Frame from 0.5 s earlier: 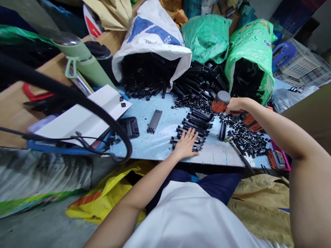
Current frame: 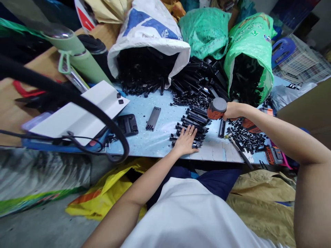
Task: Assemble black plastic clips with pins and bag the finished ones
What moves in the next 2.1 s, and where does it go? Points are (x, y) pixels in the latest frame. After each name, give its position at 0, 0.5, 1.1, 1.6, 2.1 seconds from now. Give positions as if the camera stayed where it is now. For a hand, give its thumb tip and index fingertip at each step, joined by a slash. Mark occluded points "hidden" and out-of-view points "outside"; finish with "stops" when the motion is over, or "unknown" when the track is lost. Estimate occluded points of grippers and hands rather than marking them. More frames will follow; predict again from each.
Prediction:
orange and gray cordless drill: (218, 109) (212, 117) (209, 134) (234, 140) (280, 138)
right hand: (222, 121)/(222, 118) (219, 129)/(219, 126) (218, 141)/(217, 137) (231, 152)/(227, 143) (267, 139)/(268, 139)

